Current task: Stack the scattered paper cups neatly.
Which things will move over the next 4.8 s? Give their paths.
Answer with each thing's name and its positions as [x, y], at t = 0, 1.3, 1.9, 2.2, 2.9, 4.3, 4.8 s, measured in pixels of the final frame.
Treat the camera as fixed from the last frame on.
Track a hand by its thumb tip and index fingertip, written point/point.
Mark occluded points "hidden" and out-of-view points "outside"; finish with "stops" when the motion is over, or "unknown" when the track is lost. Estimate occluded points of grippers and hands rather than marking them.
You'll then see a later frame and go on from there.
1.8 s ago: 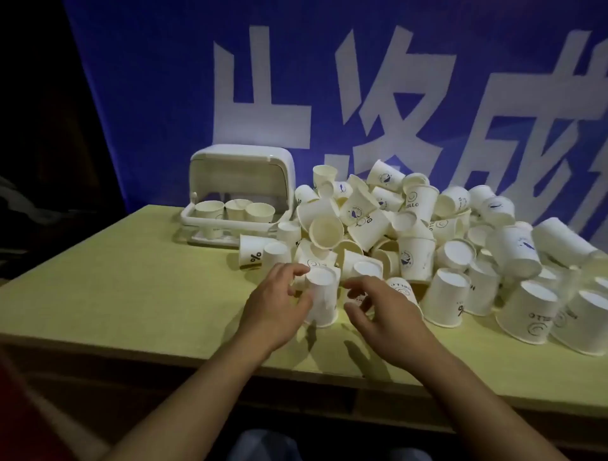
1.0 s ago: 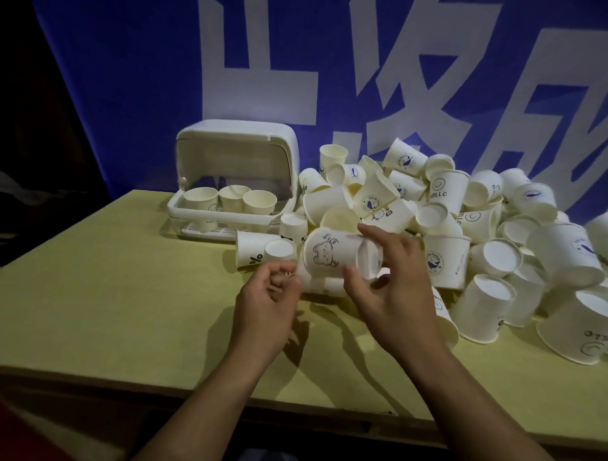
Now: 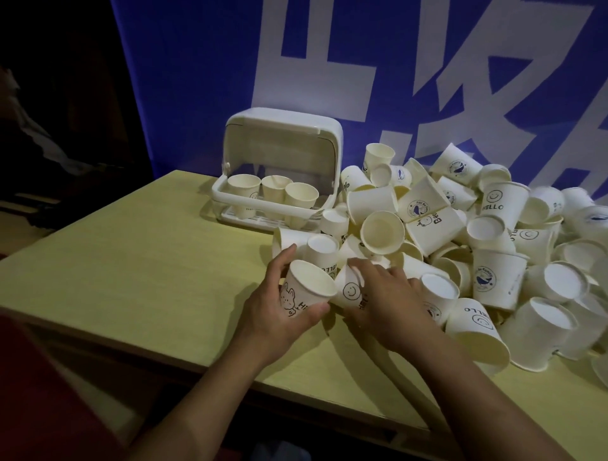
paper cup with bear print (base of cup stack): [304, 291] [292, 299] [296, 308] [278, 291] [251, 277] [309, 297] [386, 337]
smiley HELLO paper cup: [353, 288] [297, 268] hidden hidden hidden hidden hidden
white printed paper cup: [321, 253] [325, 253] [307, 250] [280, 250] hidden hidden hidden
percent-sign paper cup: [289, 243] [289, 243] [289, 243] [289, 243] [292, 249] [311, 258] hidden
left hand: [330, 307]/[297, 242] [315, 299]/[291, 247] [323, 308]/[283, 233] [303, 281]/[257, 231] [268, 257]/[223, 232] [335, 292]/[298, 238] [402, 334]/[389, 272]
right hand: [338, 301]/[349, 252] [315, 256]/[333, 254] [319, 243]/[335, 234] [306, 252]/[290, 234] [300, 268]/[301, 234] [348, 257]/[348, 234] [414, 299]/[422, 262]

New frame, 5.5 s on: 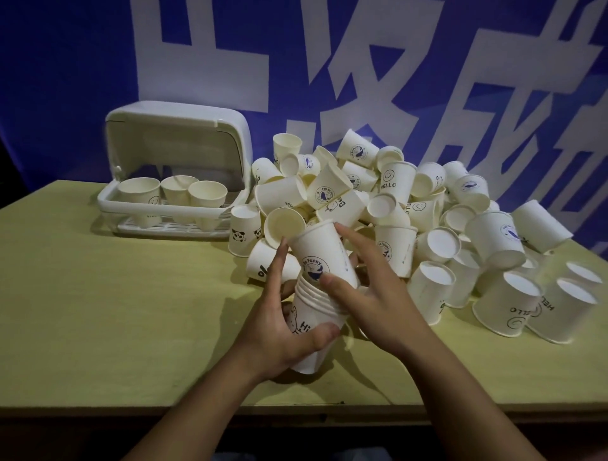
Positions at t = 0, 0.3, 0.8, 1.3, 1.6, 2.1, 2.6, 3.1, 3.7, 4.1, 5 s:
paper cup with bear print (base of cup stack): [313, 333] [317, 339] [313, 325] [322, 333] [334, 350] [341, 348] [353, 325] [369, 319] [376, 344] [373, 339] [371, 328]
blue whale logo paper cup: [322, 257] [323, 266] [320, 281] hidden hidden hidden hidden hidden hidden hidden hidden
smiley HELLO paper cup: [372, 308] [374, 307] [376, 306] [394, 277] [391, 259] [358, 270] [365, 277] hidden hidden hidden hidden
percent-sign paper cup: [430, 292] [430, 292] [430, 292] [430, 292] [430, 292] [430, 292] [430, 292] [430, 292] [443, 255] [399, 264] [381, 281]
percent-sign paper cup: hidden hidden hidden hidden hidden hidden hidden hidden [438, 295] [432, 291] [422, 283]
left hand: [337, 332]/[288, 237] [346, 344]/[290, 237] [340, 331]/[315, 263] [345, 335]/[319, 262] [358, 354]/[347, 276] [367, 351]/[331, 253] [379, 330]/[350, 251] [390, 324]/[369, 260] [392, 341]/[386, 274] [394, 338]/[380, 262] [390, 325]/[370, 258]
right hand: [323, 281]/[335, 221] [325, 286]/[342, 232] [368, 290]/[374, 269] [380, 284]/[422, 229] [393, 259]/[432, 244] [380, 267]/[392, 256] [394, 286]/[376, 268] [432, 296]/[439, 283] [458, 275]/[486, 246] [418, 277]/[437, 254] [416, 284]/[433, 275]

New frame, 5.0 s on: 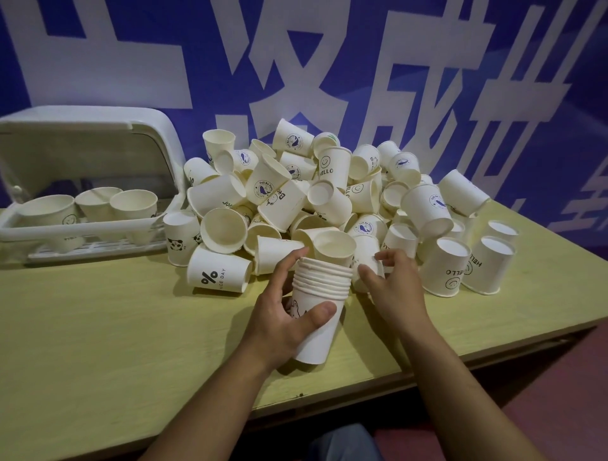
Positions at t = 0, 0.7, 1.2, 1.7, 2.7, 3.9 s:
paper cup with bear print (base of cup stack): [317, 316] [323, 325] [312, 312] [306, 306] [305, 309] [161, 297]
percent-sign paper cup: [367, 262] [339, 241] [314, 246] [308, 256] hidden hidden
white paper cup: [334, 247] hidden hidden [334, 247] [307, 251] hidden
left hand: [334, 309]/[310, 246] [342, 319]/[321, 249] [331, 306]/[292, 234] [320, 292]/[294, 240] [326, 299]/[275, 230] [189, 299]/[134, 238]
right hand: [361, 264]/[376, 253] [350, 264]/[372, 197] [342, 262]/[334, 237] [325, 265]/[356, 225] [299, 266]/[310, 236] [230, 254]/[206, 200]

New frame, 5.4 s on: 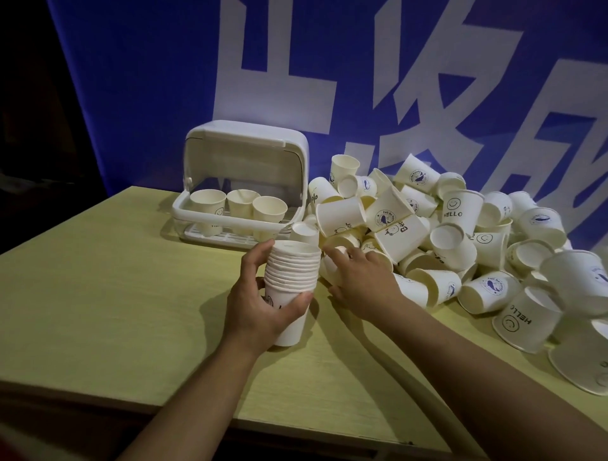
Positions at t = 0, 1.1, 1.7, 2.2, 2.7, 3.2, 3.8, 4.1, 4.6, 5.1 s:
paper cup with bear print (base of cup stack): [289, 298] [371, 279] [345, 283] [382, 283] [393, 295] [375, 287] [383, 298] [387, 312] [387, 312] [374, 292]
percent-sign paper cup: [333, 266] [390, 234] hidden hidden hidden hidden hidden hidden hidden hidden
blue whale logo paper cup: [412, 290] [412, 290] [400, 291] [472, 269] [443, 257] [399, 248] hidden hidden hidden hidden
percent-sign paper cup: [453, 246] [453, 246] [453, 246] [453, 246] [453, 246] [453, 246] [462, 239] [413, 239] [408, 244] [384, 238]
blue whale logo paper cup: hidden hidden hidden [443, 287] [443, 287] [443, 287] [443, 287] [436, 287] [426, 287] [418, 287]
left hand: [312, 297]/[276, 240] [394, 277]/[377, 209] [360, 283]/[347, 222] [393, 315]/[390, 239] [397, 326]/[406, 249] [388, 308]/[380, 236] [400, 311]/[382, 235] [404, 319]/[395, 243] [404, 318]/[394, 244] [388, 294]/[359, 218]
right hand: [327, 284]/[325, 242] [409, 259]/[409, 231] [394, 315]/[393, 269] [458, 276]/[512, 250] [438, 284]/[465, 252] [444, 253]/[455, 223] [466, 240]/[519, 216] [432, 256]/[441, 246] [429, 261]/[432, 225] [431, 282]/[411, 255]

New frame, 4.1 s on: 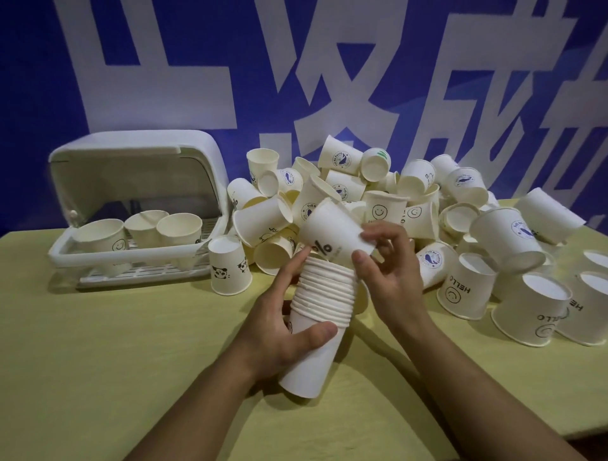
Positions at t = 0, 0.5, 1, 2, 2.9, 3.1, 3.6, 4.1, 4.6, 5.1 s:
paper cup with bear print (base of cup stack): [317, 331] [317, 331] [298, 311] [316, 335] [304, 319] [282, 309] [149, 338] [131, 358] [215, 360] [227, 352]
percent-sign paper cup: [335, 235] [332, 241] [301, 243] hidden hidden hidden hidden hidden hidden hidden
blue whale logo paper cup: [364, 288] [358, 286] [353, 285] [362, 232] [305, 252] hidden hidden hidden hidden hidden
panda print paper cup: [230, 264] [230, 264] [230, 264] [230, 264] [230, 264] [230, 264] [230, 264] [218, 264] [256, 245] [250, 242]
left hand: [337, 334]/[314, 245] [335, 333]/[313, 247] [315, 308]/[267, 226] [330, 332]/[315, 250] [321, 321]/[287, 241] [302, 312]/[256, 231] [168, 324]/[98, 247] [156, 344]/[97, 255] [243, 348]/[217, 254] [254, 343]/[228, 248]
right hand: [357, 251]/[365, 237] [355, 257]/[353, 215] [369, 272]/[343, 248] [362, 239]/[381, 206] [341, 261]/[333, 237] [335, 268]/[332, 245] [226, 262]/[225, 231] [216, 260]/[234, 259] [265, 261]/[297, 205] [276, 245]/[277, 240]

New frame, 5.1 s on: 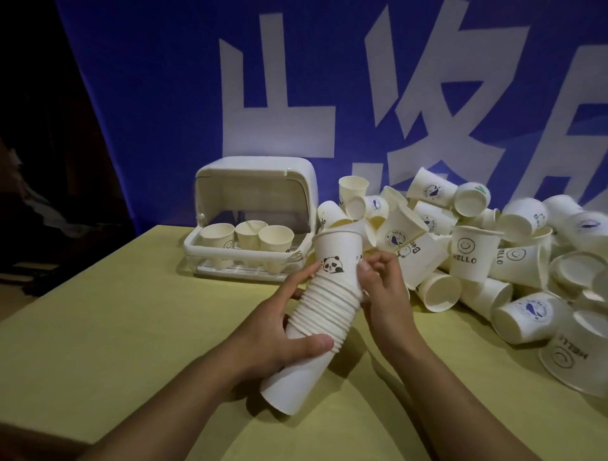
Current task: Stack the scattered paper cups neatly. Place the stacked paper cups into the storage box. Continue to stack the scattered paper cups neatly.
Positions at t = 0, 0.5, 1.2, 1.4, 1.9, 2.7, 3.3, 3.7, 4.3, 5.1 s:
paper cup with bear print (base of cup stack): [309, 346] [291, 328] [184, 248] [190, 201] [205, 205] [228, 209] [228, 207] [231, 212] [240, 227] hidden
panda print paper cup: [338, 256] [303, 263] hidden hidden hidden hidden hidden hidden hidden hidden
left hand: [333, 344]/[320, 257] [316, 329]/[277, 241] [203, 241]/[148, 195] [210, 205]/[149, 166] [222, 216]/[177, 182] [243, 214]/[211, 199] [238, 206]/[206, 192] [228, 183]/[223, 177] [503, 399]/[515, 378] [605, 428]/[603, 395]
right hand: [361, 262]/[362, 258] [327, 280]/[327, 257] [244, 281]/[246, 268] [246, 285]/[248, 273] [248, 283]/[244, 273] [250, 286]/[242, 280] [251, 286]/[243, 282] [280, 273]/[275, 263] [528, 365]/[515, 349] outside

